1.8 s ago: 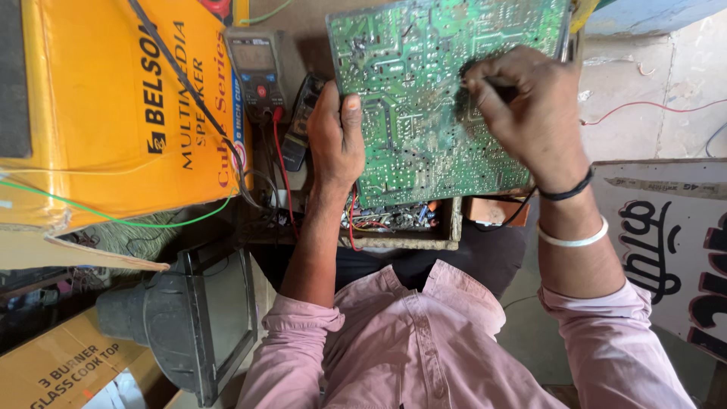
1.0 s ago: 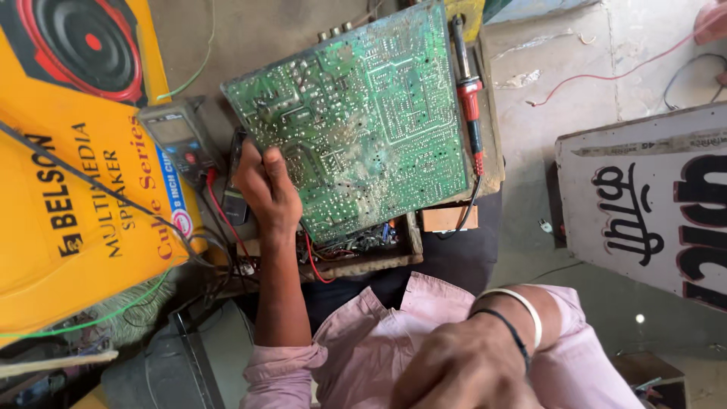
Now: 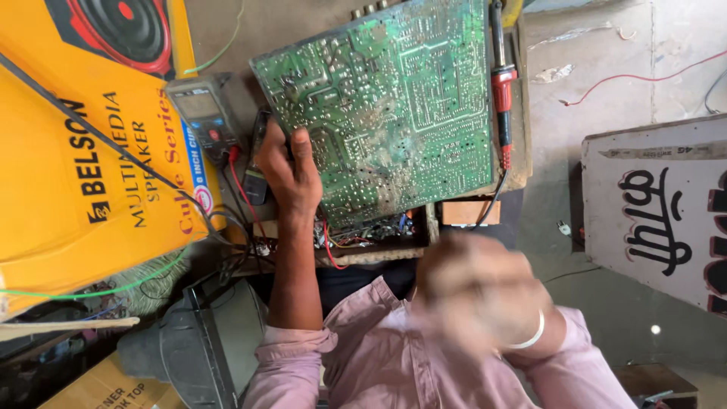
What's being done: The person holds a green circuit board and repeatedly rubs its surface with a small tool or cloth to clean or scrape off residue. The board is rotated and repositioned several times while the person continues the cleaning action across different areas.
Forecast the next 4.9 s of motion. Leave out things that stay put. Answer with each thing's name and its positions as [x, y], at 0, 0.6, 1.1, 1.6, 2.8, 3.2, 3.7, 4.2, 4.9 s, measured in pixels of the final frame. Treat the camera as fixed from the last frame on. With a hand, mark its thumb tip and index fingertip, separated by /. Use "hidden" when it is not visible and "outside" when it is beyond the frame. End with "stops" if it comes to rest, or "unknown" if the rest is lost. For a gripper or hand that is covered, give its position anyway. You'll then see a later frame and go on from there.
small red and silver scraper tool: hidden [420, 166] [428, 159] [427, 165] [433, 163] [430, 144] [430, 155] [428, 167] [426, 171]
left hand: [299, 134]/[300, 134] [301, 128]/[300, 121] [307, 125]/[299, 122] [312, 125]/[304, 120] [315, 123]/[304, 117] [316, 123]/[306, 119] [318, 127]/[308, 118] stops
right hand: [493, 201]/[493, 206] [410, 164]/[407, 157] [415, 155]/[423, 144] [412, 152]/[419, 151] [421, 151]/[426, 150] [429, 144]/[432, 138] [419, 153]/[426, 147] [415, 157]/[418, 148] [413, 161]/[414, 149]

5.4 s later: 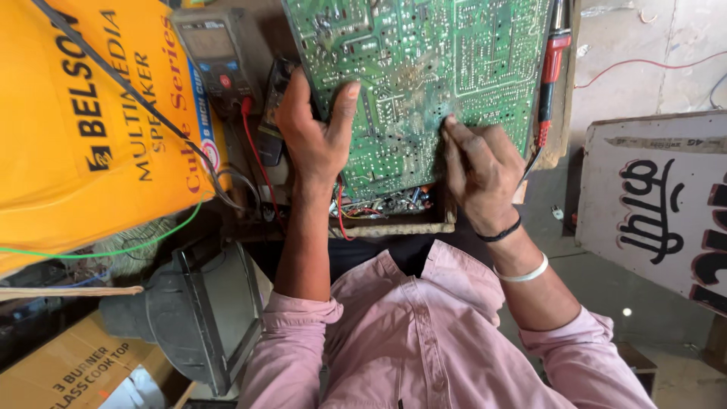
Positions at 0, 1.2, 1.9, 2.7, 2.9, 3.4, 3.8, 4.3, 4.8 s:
green circuit board: [417, 68] [420, 72] [412, 68] [410, 73] [416, 75] [416, 79] [424, 71] [441, 51] [444, 50]
left hand: [353, 92]/[338, 84] [347, 83]/[333, 80] [336, 92]/[329, 86] [334, 98]/[332, 90] [339, 99]/[335, 91] [343, 93]/[335, 79] [358, 82]/[330, 71] [389, 68]/[354, 62] [390, 65]/[361, 54]
right hand: [446, 138]/[450, 125] [445, 131]/[452, 118] outside/[471, 408] [506, 221]/[508, 223] [484, 134]/[490, 131] [453, 118]/[455, 111] [470, 135]/[468, 120] [499, 131]/[512, 125] [497, 133]/[511, 120]

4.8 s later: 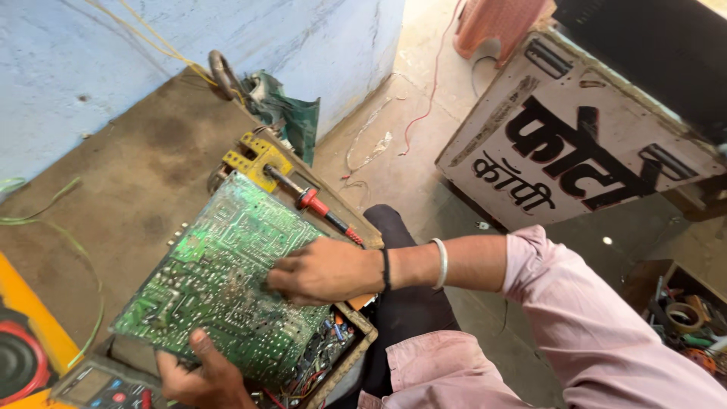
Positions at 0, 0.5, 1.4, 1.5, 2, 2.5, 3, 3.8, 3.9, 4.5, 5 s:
green circuit board: [233, 281] [244, 275] [239, 304] [232, 308] [213, 321] [206, 318] [206, 320] [207, 317] [210, 316] [204, 319] [206, 324]
small red and silver scraper tool: hidden hidden hidden hidden [272, 325] [263, 314] [273, 307] [282, 320] [278, 315] [280, 322] [273, 318]
left hand: [197, 327]/[191, 326] [203, 316]/[199, 322] [198, 355]/[181, 355] [194, 359]/[177, 363] [181, 366]/[174, 370] [178, 368]/[170, 368] [180, 368]/[170, 368] [180, 368]/[168, 367] [184, 366]/[172, 367] [177, 370]/[163, 367] [180, 369]/[170, 368]
right hand: [290, 296]/[290, 283] [303, 304]/[307, 297] [304, 330]/[285, 329] [300, 332]/[279, 332] [276, 325]/[262, 329] [268, 313]/[252, 319] [270, 304]/[254, 312] [272, 313]/[251, 316] stops

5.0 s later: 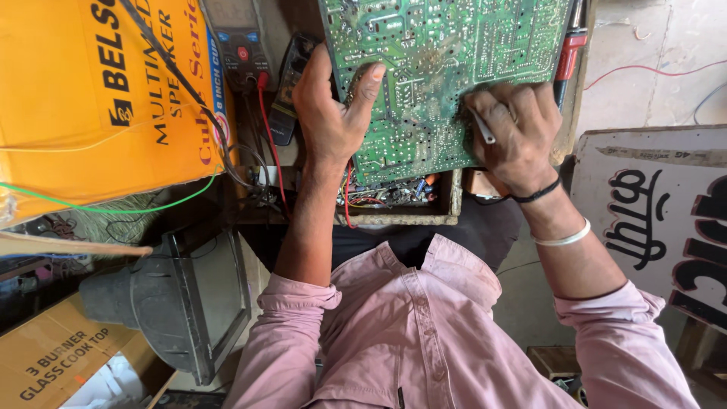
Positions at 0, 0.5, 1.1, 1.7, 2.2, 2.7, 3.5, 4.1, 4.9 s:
green circuit board: [441, 55] [445, 54] [443, 58] [441, 54] [457, 57] [443, 63] [446, 58] stops
small red and silver scraper tool: [480, 124] [485, 126] [486, 123] [547, 157] [475, 187] [484, 175] [436, 181] [436, 180] [442, 170]
left hand: [382, 70]/[362, 55] [384, 72]/[361, 54] [384, 73]/[363, 60] [381, 69]/[359, 56] [393, 66]/[372, 40] [381, 68]/[363, 52] stops
right hand: [477, 112]/[474, 98] [474, 110]/[476, 101] [478, 113]/[478, 102] [521, 157]/[506, 155] [474, 199]/[469, 181] [484, 184]/[485, 168] [426, 208]/[434, 183] [428, 195]/[433, 170] [431, 196]/[438, 161]

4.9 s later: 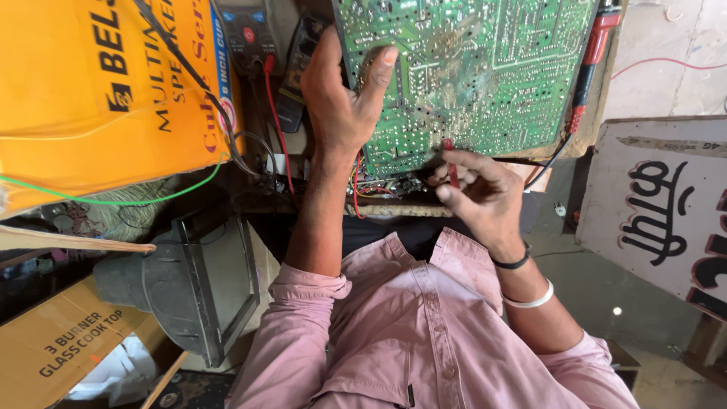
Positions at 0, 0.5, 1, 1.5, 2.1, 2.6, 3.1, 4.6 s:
green circuit board: [459, 43] [454, 46] [450, 42] [449, 41] [447, 38] stops
small red and silver scraper tool: [451, 165] [482, 155] [445, 157] [447, 154] [450, 149] [449, 147] [465, 159] [447, 186]
left hand: [390, 57]/[369, 43] [388, 60]/[368, 44] [384, 60]/[365, 42] [381, 61]/[364, 43] [381, 58]/[363, 41] [383, 53]/[364, 36] [380, 56]/[360, 27] [376, 55]/[362, 30]
right hand: [440, 192]/[448, 156] [472, 150]/[471, 134] [448, 157]/[436, 141] [453, 155]/[438, 137] [453, 152]/[443, 135] [450, 144]/[442, 133] [453, 153]/[450, 140] [449, 181]/[433, 162]

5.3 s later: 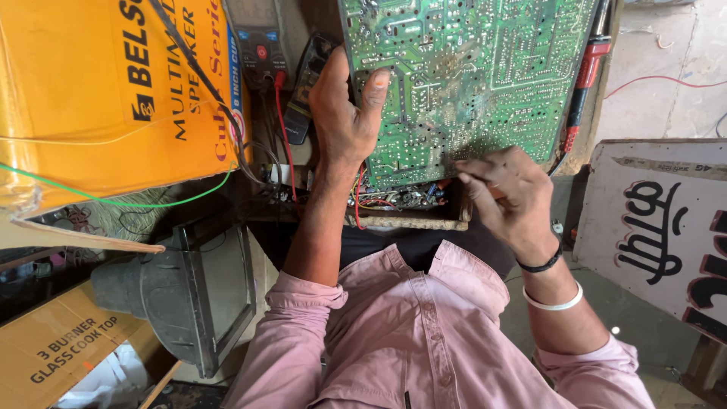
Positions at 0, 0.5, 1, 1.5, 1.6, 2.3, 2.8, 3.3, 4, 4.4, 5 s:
small red and silver scraper tool: [483, 182] [517, 170] [478, 167] [460, 172] [460, 177] [460, 169] [502, 171] [496, 170] [463, 167] stops
right hand: [464, 177]/[463, 165] [497, 169]/[512, 166] [464, 164]/[470, 161] [453, 174]/[453, 161] [450, 172]/[449, 157] [458, 166]/[449, 149] [485, 166]/[497, 161] [498, 164]/[504, 138] [458, 170]/[464, 156] [456, 159]/[457, 148] [455, 159]/[458, 152]

